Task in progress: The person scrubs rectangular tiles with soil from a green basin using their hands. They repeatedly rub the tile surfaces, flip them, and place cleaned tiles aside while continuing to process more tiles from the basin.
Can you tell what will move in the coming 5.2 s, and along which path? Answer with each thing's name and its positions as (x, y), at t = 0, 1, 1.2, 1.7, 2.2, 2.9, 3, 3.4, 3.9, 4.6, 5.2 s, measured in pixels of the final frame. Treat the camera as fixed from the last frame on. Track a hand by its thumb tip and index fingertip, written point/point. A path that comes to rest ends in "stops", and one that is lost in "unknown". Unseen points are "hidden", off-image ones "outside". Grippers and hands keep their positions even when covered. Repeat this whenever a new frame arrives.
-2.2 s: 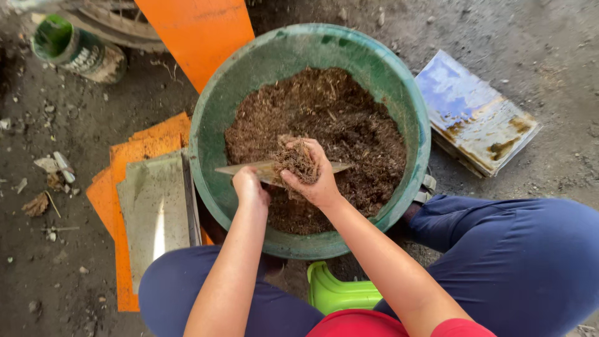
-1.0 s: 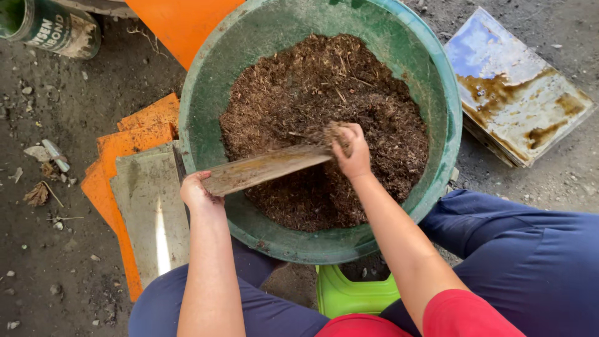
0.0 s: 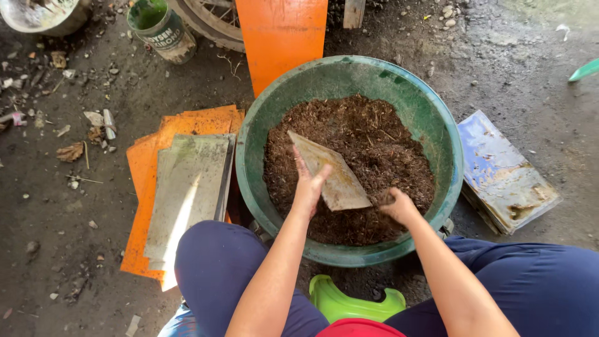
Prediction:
grey rectangular tile: (331, 173) (361, 172) (369, 168) (358, 187) (349, 192) (273, 190) (279, 193) (316, 204) (307, 209) (307, 209) (313, 206)
left hand: (328, 166)/(294, 150) (380, 211)/(362, 174) (337, 203)/(342, 171) (323, 177)/(320, 165) (313, 196)/(312, 186) (238, 187)/(225, 178) (246, 188)/(232, 180) (287, 185)/(281, 181) (273, 192)/(266, 191) (282, 192)/(274, 191) (281, 188)/(274, 188)
right hand: (376, 208)/(377, 194) (331, 114)/(337, 102) (366, 106)/(372, 99) (330, 141)/(332, 140) (408, 155)/(408, 159) (348, 228)/(342, 213) (353, 223)/(347, 211) (344, 204)/(341, 178) (333, 192)/(333, 186) (324, 165)/(319, 162) (354, 213)/(359, 201)

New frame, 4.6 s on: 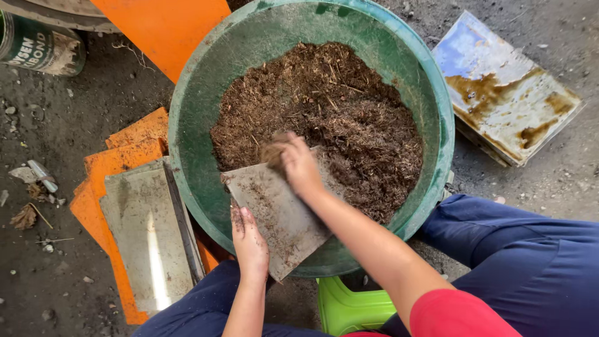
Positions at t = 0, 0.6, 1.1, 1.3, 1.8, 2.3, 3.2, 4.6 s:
grey rectangular tile: (281, 212) (288, 202) (290, 192) (288, 193) (294, 185) (292, 184) (268, 203) (233, 196)
left hand: (242, 209)/(238, 202) (242, 201)/(239, 195) (238, 185)/(239, 174) (239, 184)/(239, 177) (234, 182)/(250, 168) (263, 176)/(261, 173) (242, 230)/(234, 215) (189, 243)/(174, 224)
right hand: (284, 151)/(279, 145) (339, 182)/(341, 167) (274, 185)/(267, 165) (269, 142)/(264, 130) (267, 204)/(254, 186) (310, 187)/(314, 173) (283, 139)/(281, 110) (342, 124)/(342, 118)

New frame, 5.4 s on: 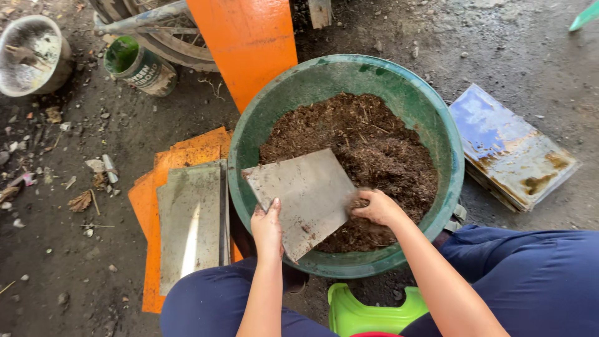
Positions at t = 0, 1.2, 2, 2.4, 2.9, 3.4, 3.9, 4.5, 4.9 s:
grey rectangular tile: (301, 199) (301, 207) (304, 205) (304, 207) (304, 207) (294, 221) (303, 220) (279, 215) (275, 214)
left hand: (277, 200)/(274, 199) (253, 201)/(253, 192) (246, 204)/(263, 190) (268, 192)/(262, 181) (270, 198)/(261, 187) (276, 225)/(259, 216) (288, 228)/(280, 218) (255, 239)/(243, 222) (239, 249)/(218, 223)
right hand: (353, 214)/(355, 202) (286, 210)/(281, 196) (293, 233)/(281, 208) (305, 168)/(305, 156) (363, 199)/(360, 181) (306, 187)/(304, 177) (312, 195)/(310, 183) (325, 157)/(326, 141) (344, 145)/(343, 133)

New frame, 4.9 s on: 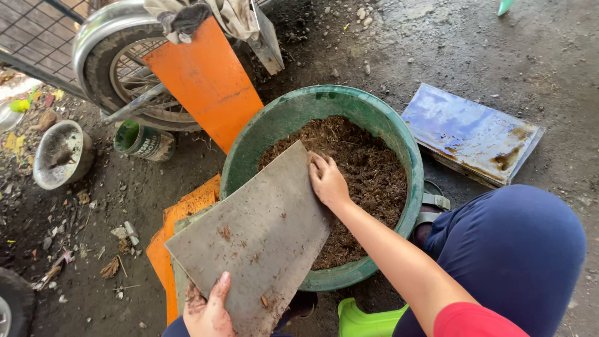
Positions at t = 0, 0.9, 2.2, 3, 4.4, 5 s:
grey rectangular tile: (255, 239) (276, 207) (313, 219) (300, 228) (281, 229) (283, 242)
left hand: (225, 276)/(206, 257) (251, 225)/(248, 219) (284, 221)/(297, 217) (273, 243)/(268, 237) (237, 235)/(235, 224) (248, 251)/(244, 247)
right hand: (310, 166)/(310, 156) (276, 210)/(270, 189) (275, 186)/(280, 169) (307, 232)/(307, 224) (368, 229)/(367, 198) (287, 233)/(283, 219)

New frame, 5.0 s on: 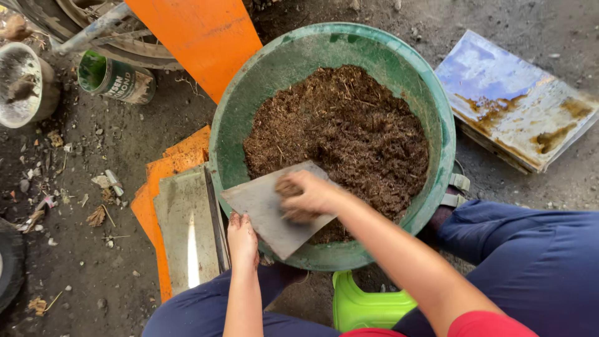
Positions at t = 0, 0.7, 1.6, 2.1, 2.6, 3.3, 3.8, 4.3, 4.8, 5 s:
grey rectangular tile: (279, 207) (288, 206) (288, 207) (290, 202) (293, 187) (261, 177) (197, 198) (80, 206) (186, 226) (181, 227)
left hand: (241, 216)/(236, 209) (241, 215)/(240, 211) (254, 214)/(247, 207) (251, 205)/(260, 203) (254, 184)/(270, 191) (226, 195)/(225, 185) (126, 248)/(128, 235) (34, 266)/(30, 257) (200, 258)/(205, 263) (136, 245)/(147, 255)
right hand: (285, 204)/(281, 186) (267, 211)/(266, 201) (282, 162)/(281, 154) (336, 194)/(341, 186) (302, 224)/(288, 203) (294, 191)/(291, 164) (349, 156)/(349, 151) (351, 179)/(354, 169) (362, 181)/(360, 170) (351, 169)/(357, 160)

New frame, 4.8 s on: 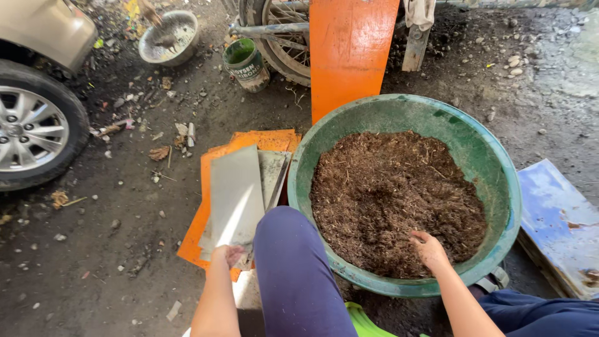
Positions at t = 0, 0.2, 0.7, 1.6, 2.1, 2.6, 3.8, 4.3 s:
brown-stained glossy tile: (564, 227) (564, 227) (564, 227) (564, 227) (577, 230) outside (324, 168) (301, 162)
left hand: (233, 230)/(235, 237) (205, 188)/(207, 200) (361, 184)/(354, 160) (339, 237)/(334, 220) (341, 235)/(336, 217) (354, 211)/(351, 190) (299, 157)/(298, 157) (279, 150)/(274, 147)
right hand: (406, 238)/(406, 230) (406, 222)/(413, 218) (431, 181)/(436, 168) outside/(588, 309) outside/(593, 300) outside (387, 222)/(394, 220) (334, 267)/(330, 244)

